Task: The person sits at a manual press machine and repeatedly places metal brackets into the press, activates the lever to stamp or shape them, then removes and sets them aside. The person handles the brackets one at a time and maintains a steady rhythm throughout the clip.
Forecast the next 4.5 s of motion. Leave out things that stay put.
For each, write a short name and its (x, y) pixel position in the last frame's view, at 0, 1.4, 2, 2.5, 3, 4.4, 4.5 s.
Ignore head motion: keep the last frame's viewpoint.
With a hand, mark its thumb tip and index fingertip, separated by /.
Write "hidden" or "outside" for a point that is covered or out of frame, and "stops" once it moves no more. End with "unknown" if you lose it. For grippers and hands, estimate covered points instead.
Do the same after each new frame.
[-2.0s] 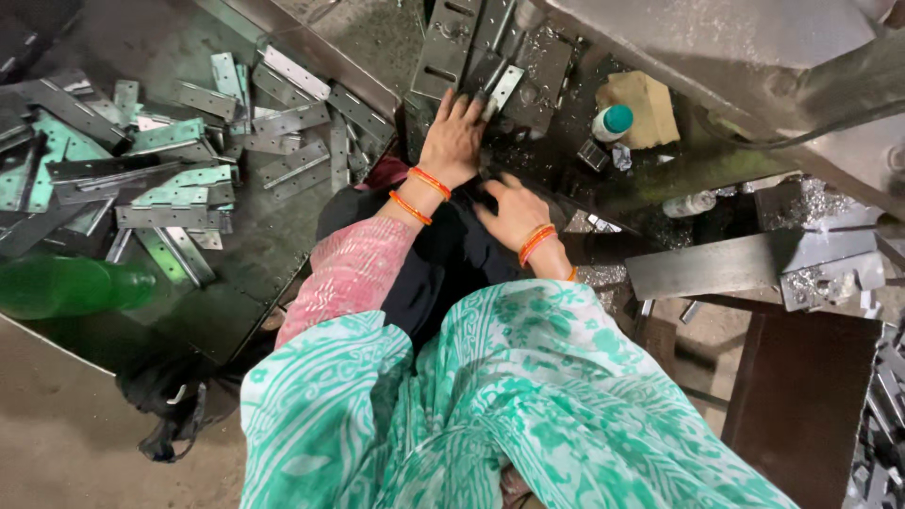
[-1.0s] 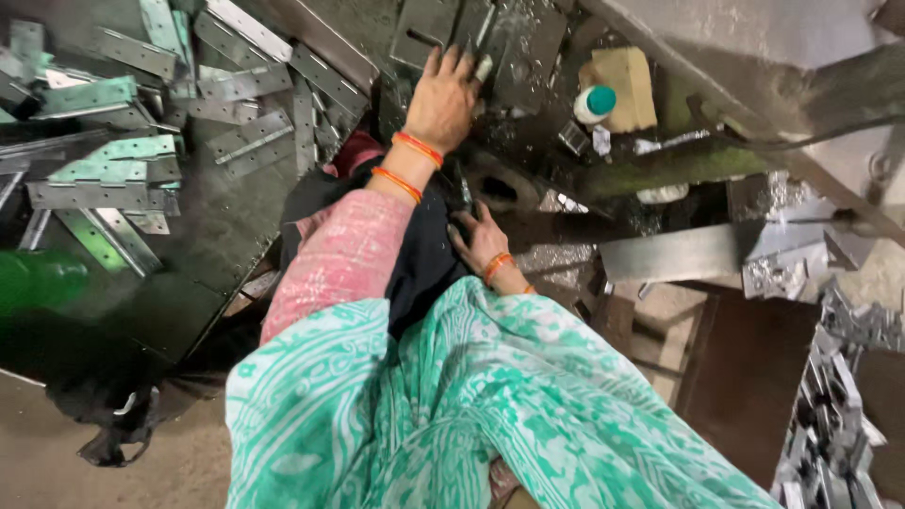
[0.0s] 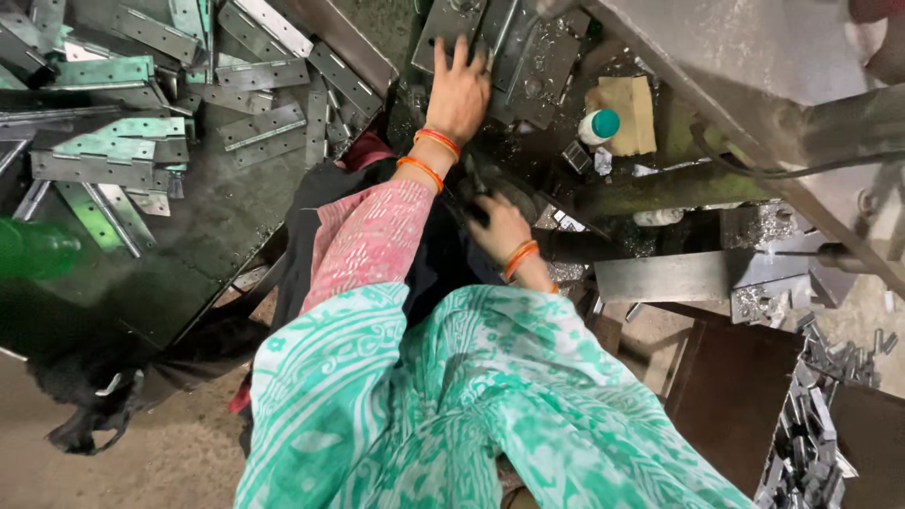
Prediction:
bent metal machine lever: (474, 177) (473, 182) (469, 199) (470, 173) (471, 172) (474, 161) (469, 165)
steel hinge with holes: (501, 34) (509, 28) (505, 34) (496, 44) (493, 54) (489, 63) (489, 55)
left hand: (485, 81)/(486, 53) (496, 89)/(496, 47) (496, 61)/(492, 42) (493, 97)/(478, 68) (478, 102)/(478, 71) (472, 109)/(480, 73) (472, 100)/(479, 68)
right hand: (468, 217)/(472, 198) (463, 212)/(472, 203) (456, 234)/(457, 225) (470, 196)/(476, 189) (466, 200)/(478, 196) (474, 193)/(487, 163) (466, 213)/(473, 189)

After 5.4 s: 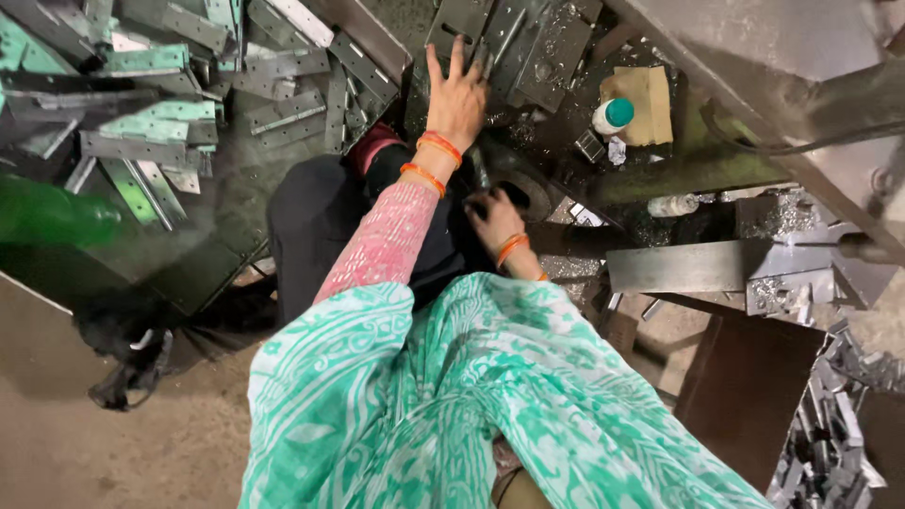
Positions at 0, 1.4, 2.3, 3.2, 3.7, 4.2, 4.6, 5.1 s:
bent metal machine lever: (479, 170) (480, 177) (483, 160) (464, 130) (464, 131) (465, 133) (482, 151) (485, 151)
steel hinge with holes: (505, 42) (516, 23) (514, 8) (527, 0) (527, 0) (527, 0) hidden hidden
steel hinge with holes: (288, 119) (288, 119) (288, 119) hidden hidden (436, 52) (495, 47) (509, 44)
left hand: (481, 92)/(482, 72) (504, 62)/(508, 28) (476, 47)/(479, 12) unknown
right hand: (467, 209)/(469, 196) (464, 213)/(470, 200) (474, 205)/(477, 186) (488, 182)/(494, 164) (484, 180)/(491, 163) (476, 184)/(482, 169) (476, 190)/(481, 174) (480, 191)/(484, 175)

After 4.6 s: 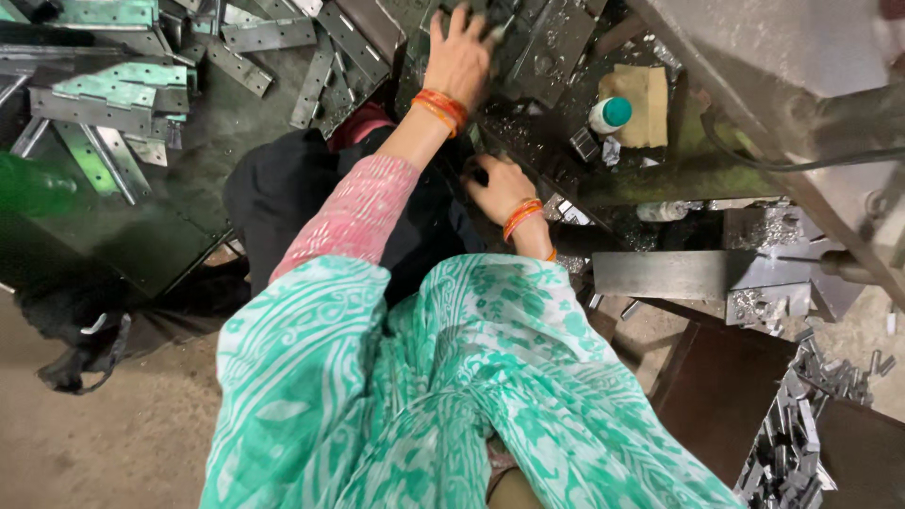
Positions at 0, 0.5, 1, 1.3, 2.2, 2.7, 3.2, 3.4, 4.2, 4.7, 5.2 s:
bent metal machine lever: (474, 141) (476, 141) (471, 170) (480, 149) (470, 173) (480, 159) (478, 160) (477, 146) (475, 148) (475, 148) (475, 140)
steel hinge with holes: (495, 31) (509, 29) (505, 37) (509, 25) hidden hidden hidden (509, 24) (501, 97) (503, 62) (507, 29)
left hand: (491, 56)/(494, 20) (480, 91)/(491, 57) (491, 74)/(498, 46) (498, 60)/(500, 46) unknown
right hand: (465, 181)/(472, 165) (469, 183)/(475, 166) (454, 207)/(459, 195) (478, 187)/(486, 170) (455, 199)/(457, 190) (470, 194)/(479, 178) (465, 193)/(473, 178) (470, 180)/(470, 169) (508, 139)/(526, 113) (517, 106)/(526, 90) (467, 198)/(479, 169)

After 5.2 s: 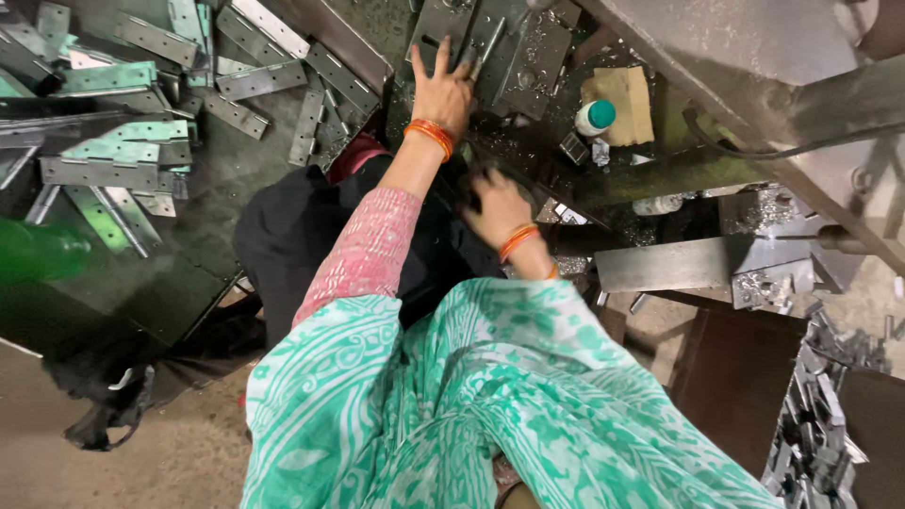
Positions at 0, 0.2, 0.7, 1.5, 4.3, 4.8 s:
bent metal machine lever: (468, 156) (463, 181) (467, 171) (465, 186) (444, 139) (446, 139)
steel hinge with holes: (488, 48) (491, 45) (492, 28) (496, 40) outside outside
left hand: (468, 100)/(475, 61) (469, 100)/(481, 59) (480, 67)/(483, 35) (483, 66)/(485, 49) unknown
right hand: (466, 212)/(474, 183) (450, 228)/(454, 208) (459, 214)/(465, 196) (449, 225)/(451, 214) (487, 183)/(487, 168) (488, 185)/(489, 170)

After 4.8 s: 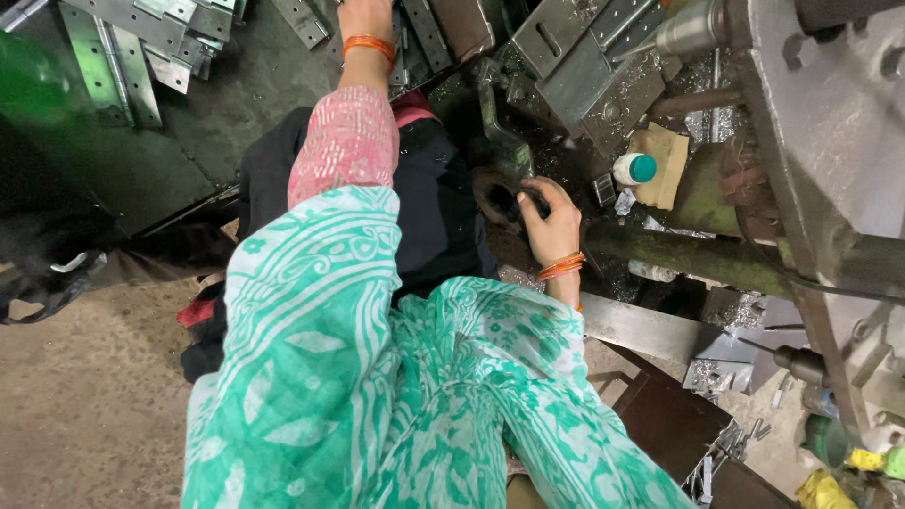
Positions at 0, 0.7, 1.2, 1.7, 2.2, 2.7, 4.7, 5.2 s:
bent metal machine lever: (502, 136) (510, 143) (530, 177) (522, 165) (506, 178) (499, 190) (499, 191) (516, 170)
steel hinge with holes: hidden outside (551, 89) (572, 56) (570, 56) (575, 57) hidden (564, 63)
right hand: (522, 196)/(527, 182) (512, 195)/(517, 180) (498, 194)/(504, 182) (487, 197)/(500, 180) (477, 208)/(479, 202) (460, 220)/(465, 209) (466, 213)/(471, 206) (490, 187)/(495, 186)

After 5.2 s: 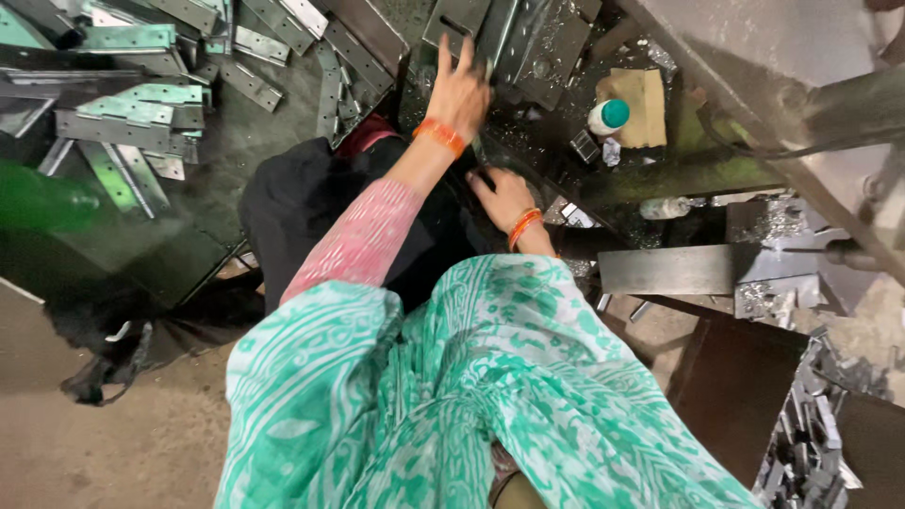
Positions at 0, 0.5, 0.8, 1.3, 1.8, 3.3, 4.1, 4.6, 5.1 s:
bent metal machine lever: (478, 150) (473, 152) (479, 152) (479, 152) (478, 142) (473, 175) (478, 172) (476, 161) (448, 119)
steel hinge with holes: (501, 42) (495, 50) (491, 75) (518, 69) (503, 39) (525, 13) (525, 2) outside outside
left hand: (488, 92)/(483, 74) (476, 92)/(476, 74) (468, 91)/(474, 70) (470, 49)/(470, 24) (472, 89)/(484, 62) (509, 44)/(509, 34) (508, 44)/(508, 31) (476, 48)/(481, 24) unknown
right hand: (470, 178)/(478, 176) (469, 176)/(483, 165) (512, 135)/(524, 112) (545, 101)/(552, 96) (485, 180)/(488, 157) (465, 211)/(467, 192) (465, 210)/(466, 200) (469, 200)/(473, 184) (494, 167)/(497, 150)

